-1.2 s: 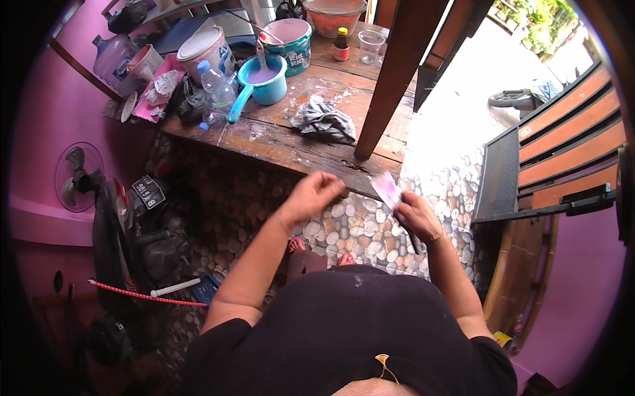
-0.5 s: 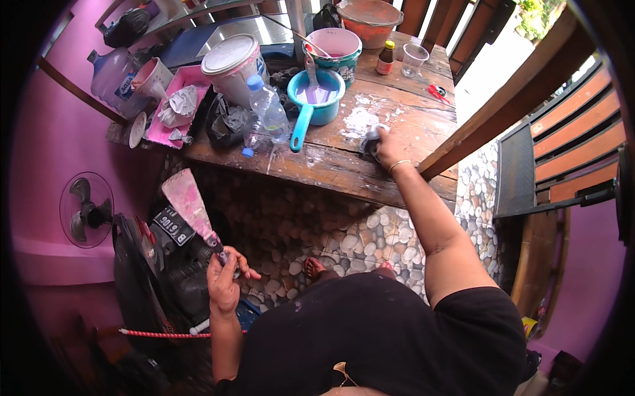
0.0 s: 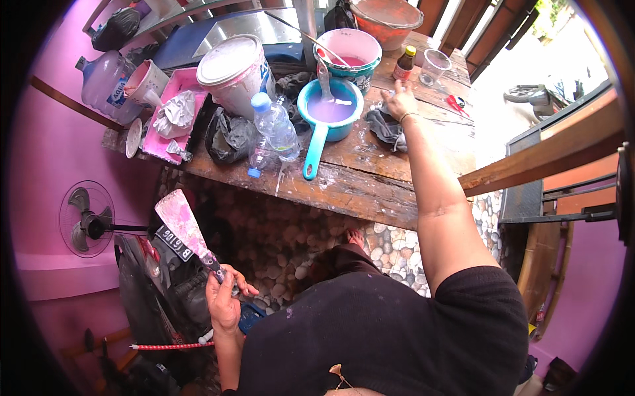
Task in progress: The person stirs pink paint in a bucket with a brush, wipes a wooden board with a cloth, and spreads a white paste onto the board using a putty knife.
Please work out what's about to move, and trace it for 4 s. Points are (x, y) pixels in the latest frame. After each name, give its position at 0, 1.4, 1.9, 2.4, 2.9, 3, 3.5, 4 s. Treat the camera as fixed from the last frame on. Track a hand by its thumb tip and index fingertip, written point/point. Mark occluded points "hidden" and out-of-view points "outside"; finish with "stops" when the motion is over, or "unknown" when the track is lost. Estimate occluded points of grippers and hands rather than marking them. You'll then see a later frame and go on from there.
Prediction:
paint-stained putty knife: (192, 237) (206, 200) (198, 221) (196, 244) (189, 255) (189, 254) (185, 257) (191, 250)
grey wiping cloth: (386, 130) (413, 131) (310, 215) (334, 178) (376, 189) (314, 188) (286, 183) (438, 223)
left hand: (227, 273)/(233, 273) (233, 239)/(239, 241) (223, 263)/(229, 264) (220, 282)/(225, 284) (216, 291)/(222, 291) (216, 291)/(222, 292) (212, 292)/(217, 293) (216, 284)/(221, 284)
right hand: (381, 90)/(398, 80) (416, 118)/(411, 108) (324, 221)/(313, 214) (340, 191)/(346, 178) (374, 196)/(386, 184) (316, 205)/(319, 191) (291, 202)/(281, 187) (439, 235)/(441, 233)

